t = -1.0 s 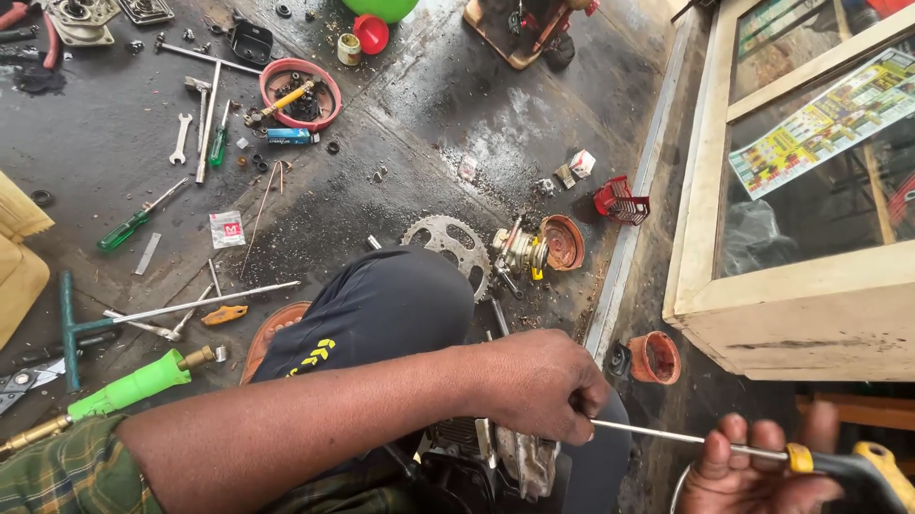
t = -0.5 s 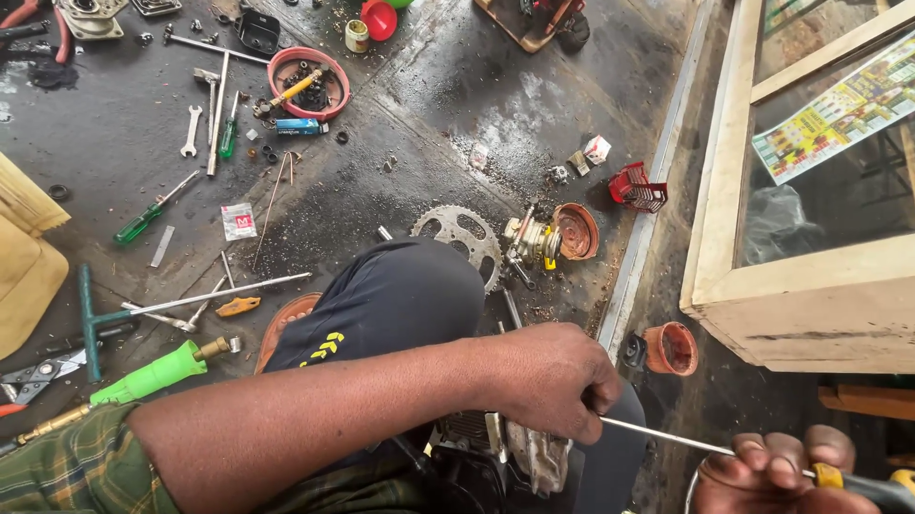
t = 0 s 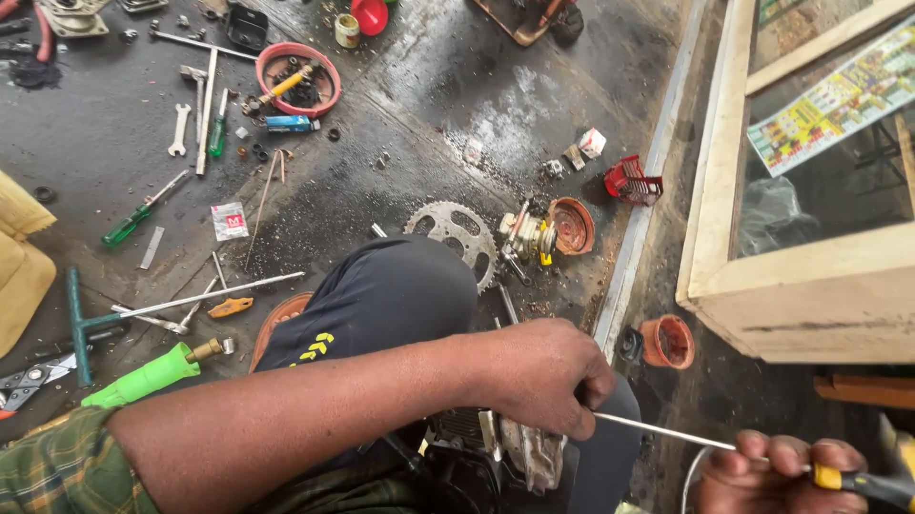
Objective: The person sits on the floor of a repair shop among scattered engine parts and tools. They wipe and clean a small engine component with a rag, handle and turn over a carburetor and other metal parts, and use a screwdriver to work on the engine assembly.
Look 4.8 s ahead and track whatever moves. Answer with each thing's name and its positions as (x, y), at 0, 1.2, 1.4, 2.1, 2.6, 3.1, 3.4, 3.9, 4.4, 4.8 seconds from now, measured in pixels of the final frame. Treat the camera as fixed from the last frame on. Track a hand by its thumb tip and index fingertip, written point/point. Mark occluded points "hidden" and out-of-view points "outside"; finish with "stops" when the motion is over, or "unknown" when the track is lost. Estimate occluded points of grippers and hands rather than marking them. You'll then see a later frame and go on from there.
yellow and black T-handle screwdriver: (801, 468) (823, 475) (800, 467) (805, 474) (804, 497) (804, 486) (803, 487) (804, 484) (810, 501) (798, 486)
left hand: (575, 425)/(562, 410) (600, 460)/(596, 448) (591, 462)/(578, 448) (592, 452)/(582, 445) (611, 425)/(596, 432) (610, 455)/(595, 445) (616, 444)/(601, 438) (618, 435)/(611, 429) (621, 433)/(569, 432) (649, 501)/(635, 461)
right hand: (847, 480)/(817, 460) (888, 503)/(847, 483) (861, 494)/(827, 475) (860, 500)/(835, 474) (845, 504)/(833, 509) (850, 494)/(831, 482) (862, 496)/(843, 479) (864, 492)/(846, 492) (864, 508)/(852, 486) outside/(801, 487)

